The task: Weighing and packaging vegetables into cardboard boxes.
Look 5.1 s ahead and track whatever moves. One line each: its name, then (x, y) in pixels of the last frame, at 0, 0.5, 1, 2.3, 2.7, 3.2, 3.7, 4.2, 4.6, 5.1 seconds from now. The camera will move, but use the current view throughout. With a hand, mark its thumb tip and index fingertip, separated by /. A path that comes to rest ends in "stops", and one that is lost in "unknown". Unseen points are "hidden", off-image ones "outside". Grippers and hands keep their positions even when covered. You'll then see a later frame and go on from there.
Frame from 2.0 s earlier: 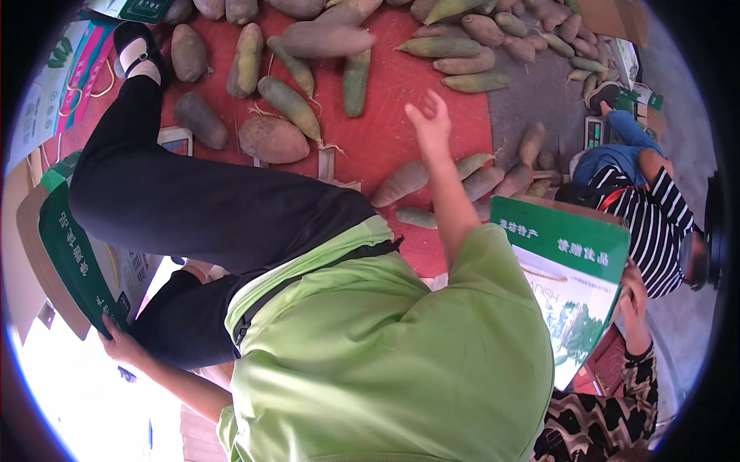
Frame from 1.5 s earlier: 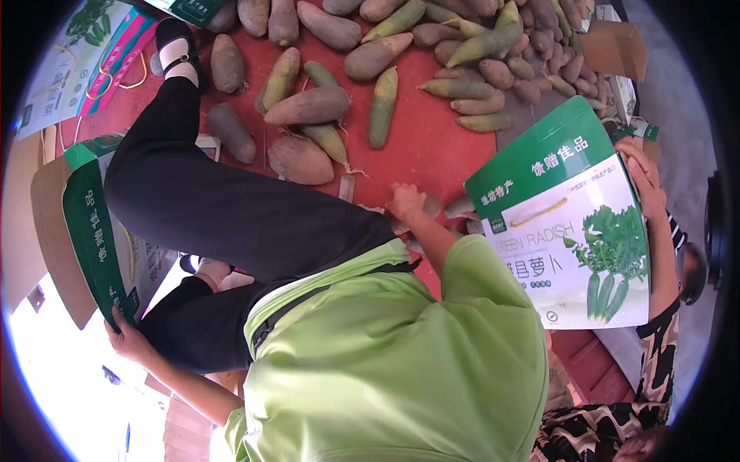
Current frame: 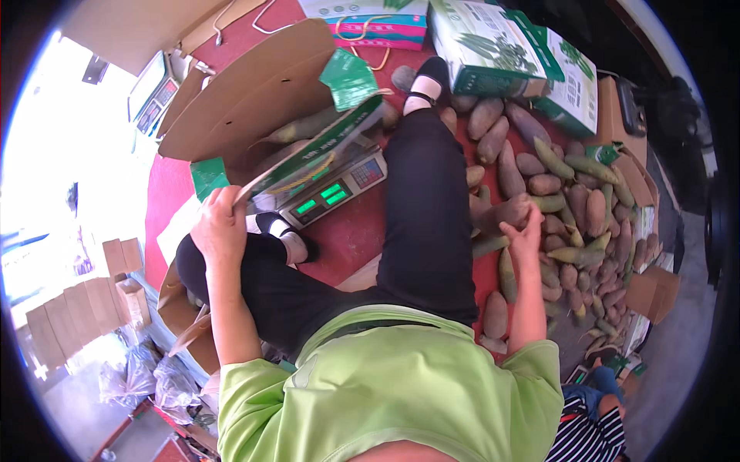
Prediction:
green and white cardboard gift box: (275, 133) (264, 132) (278, 134) (299, 131) (284, 136) (284, 141) (280, 141) (280, 141) (280, 141) (256, 139)
long brown radish: hidden hidden hidden (468, 227) (467, 222) (483, 224) (488, 200) (492, 207) (489, 89) (306, 110)
reddish brown radish: (505, 215) (416, 33) (283, 161) stops
left hand: (243, 194)/(237, 194) (247, 203)/(244, 198) (241, 198)/(240, 191) (227, 190)/(224, 183) (233, 189)/(229, 184) (245, 192)/(235, 185) (208, 200)/(199, 190) (204, 197)/(197, 189) (227, 197)/(219, 190) (239, 196)/(226, 194)
right hand: (503, 225)/(527, 201) (396, 44)/outside (424, 63)/(422, 50) (496, 247)/(506, 228) (472, 245)/(488, 220) (469, 245)/(481, 238) (474, 221)/(487, 217) (476, 220)/(483, 217) (487, 134)/(503, 100) (305, 105)/(286, 77)

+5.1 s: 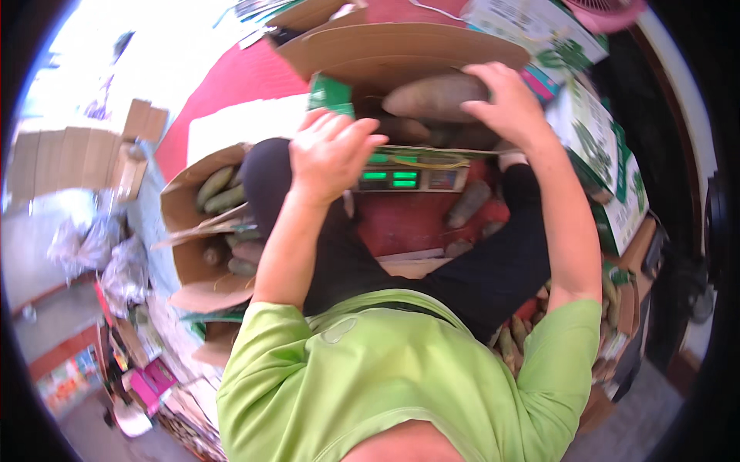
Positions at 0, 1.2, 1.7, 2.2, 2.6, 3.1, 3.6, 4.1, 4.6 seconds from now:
green and white cardboard gift box: (410, 98) (414, 109) (415, 111) (423, 116) (387, 100) (239, 90) (205, 148) (211, 144) (205, 125)
long brown radish: (437, 97) (420, 144) (420, 144) (420, 144) (420, 144) (420, 144) (420, 144) hidden hidden
left hand: (381, 139)/(369, 130) (288, 85)/(281, 88) (311, 89)/(302, 95) (324, 90)/(321, 96) (264, 76)/(270, 83) (139, 110)/(166, 110) (137, 190)/(147, 194) (146, 194)/(156, 191) (229, 111)/(234, 99)
right hand: (473, 104)/(471, 69) (523, 107)/(515, 102) (527, 108)/(518, 103) (536, 98)/(521, 102) (511, 80)/(496, 87) (315, 46)/(319, 52) (246, 110)/(253, 107) (368, 109)/(372, 107) (558, 116)/(556, 113)

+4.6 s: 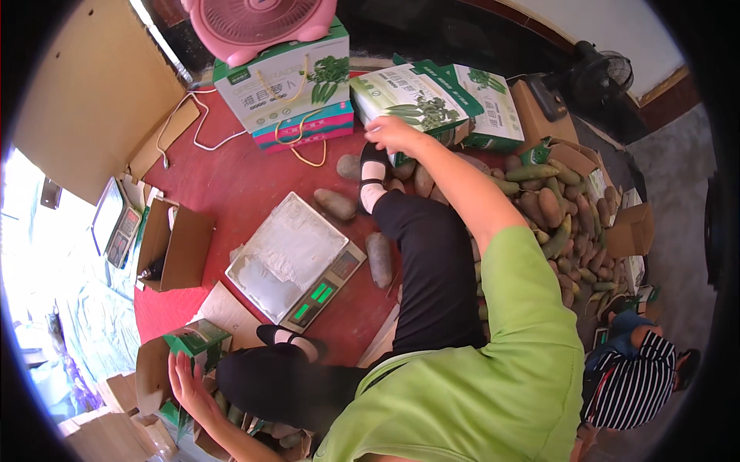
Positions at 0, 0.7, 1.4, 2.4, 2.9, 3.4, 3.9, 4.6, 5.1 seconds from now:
green and white gift box with yellow handles: (414, 106) (407, 115) (430, 112) (384, 114) (241, 238) (253, 247) (261, 247) (250, 240) (254, 242)
left hand: (176, 368)/(171, 354) (267, 310)/(258, 292) (280, 300)/(272, 282) (259, 295)/(242, 275) (209, 311)/(154, 313) (232, 319)/(220, 310) (241, 322)/(236, 311) (234, 341)/(231, 317) (237, 344)/(233, 319)
right hand: (366, 136)/(365, 132) (460, 127)/(469, 133) (454, 123)/(453, 124) (464, 121)/(478, 115) (328, 203)/(315, 199) (377, 177)/(369, 169) (430, 288)/(428, 282) (446, 289)/(447, 285) (511, 273)/(512, 281)

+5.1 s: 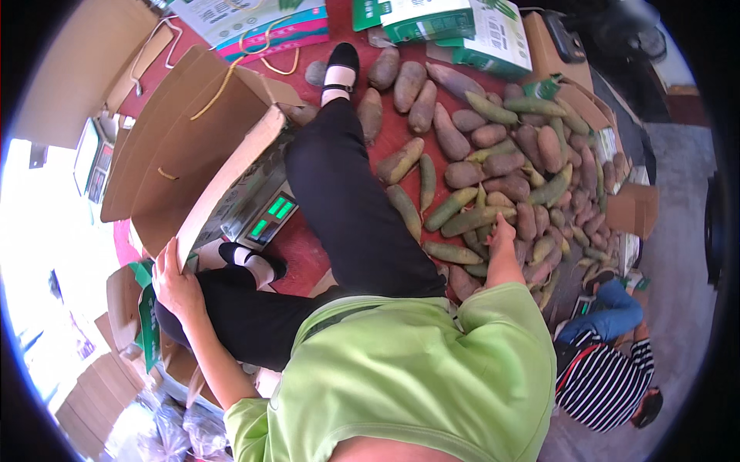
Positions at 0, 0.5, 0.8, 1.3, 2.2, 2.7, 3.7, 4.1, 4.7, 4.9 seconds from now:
yellowish green radish: (495, 215) (500, 203) (497, 205) (471, 150) (190, 198) hidden hidden hidden hidden hidden
long green radish: (465, 222) (465, 222) (465, 222) hidden hidden hidden (438, 169) (403, 167) stops
dark brown radish: hidden hidden hidden hidden hidden hidden (453, 198) (453, 198) (418, 185) (417, 188)
left hand: (176, 266)/(172, 239) (183, 268)/(178, 239) (188, 262)/(180, 238) (190, 260)/(182, 238) (192, 262)/(183, 240) (186, 262)/(178, 236) (182, 267)/(175, 237) (182, 267)/(175, 236) (183, 270)/(175, 239) (188, 267)/(178, 237)
right hand: (497, 211)/(498, 220) (490, 201)/(499, 205) (479, 199)/(493, 197) (472, 153)/(488, 131) (185, 176)/(182, 160) (391, 91)/(391, 82) (404, 212)/(407, 208) (416, 211)/(417, 206) (412, 204)/(438, 186) (417, 208)/(437, 192)

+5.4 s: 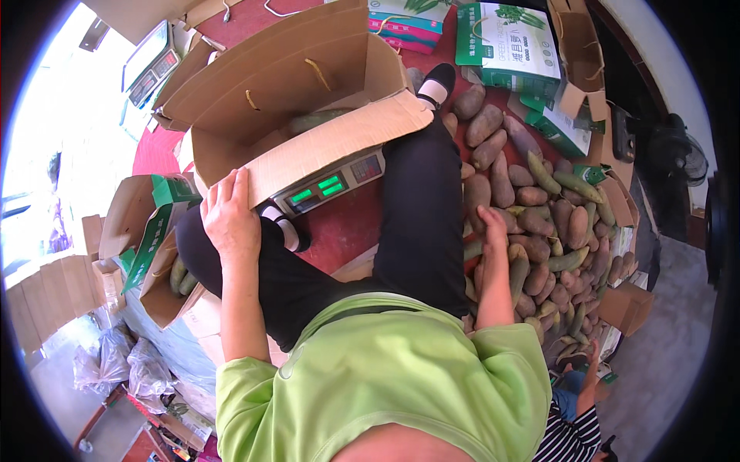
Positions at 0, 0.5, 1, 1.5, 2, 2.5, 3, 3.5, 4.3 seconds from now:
dark brown radish: (476, 199) (384, 55) hidden hidden hidden hidden hidden hidden hidden
thick green-brown radish: (518, 273) (518, 273) (518, 273) (518, 273) (518, 273) (520, 266) (511, 256) (522, 130) (263, 132)
left hand: (239, 199)/(242, 169) (242, 198)/(244, 168) (237, 198)/(240, 167) (229, 198)/(236, 164) (224, 195)/(233, 161) (221, 198)/(229, 167) (232, 195)/(235, 166) (242, 199)/(244, 171) (239, 198)/(243, 167)
right hand: (480, 208)/(482, 206) (414, 80)/(418, 47) (311, 91)/(304, 70) (490, 202)/(491, 198) (466, 275)/(469, 271) (505, 275)/(526, 272) (501, 272)/(522, 262) (508, 152)/(530, 123) (268, 128)/(256, 97)

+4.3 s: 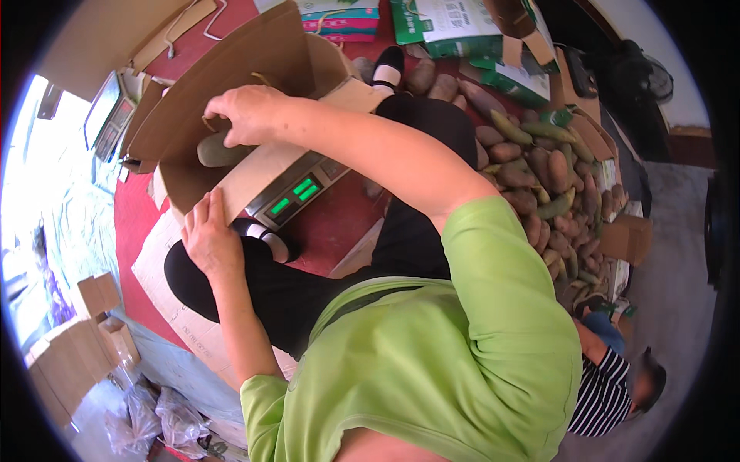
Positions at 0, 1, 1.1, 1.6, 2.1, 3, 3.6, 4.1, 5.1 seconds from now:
slim green radish: (454, 184) (454, 184) (454, 184) (454, 184) (455, 173) (343, 35) (261, 126) stops
green and white radish gift box: hidden (592, 366) (592, 366) (592, 366) (592, 366) (592, 366) (592, 366) (592, 366) (482, 114)
right hand: (229, 145)/(212, 119) (443, 200)/(445, 197) (437, 211)/(439, 210) (427, 209)/(425, 221) (455, 181)/(455, 177) (399, 0)/outside (379, 73)/(371, 58) (454, 222)/(455, 218) (463, 168)/(475, 153)

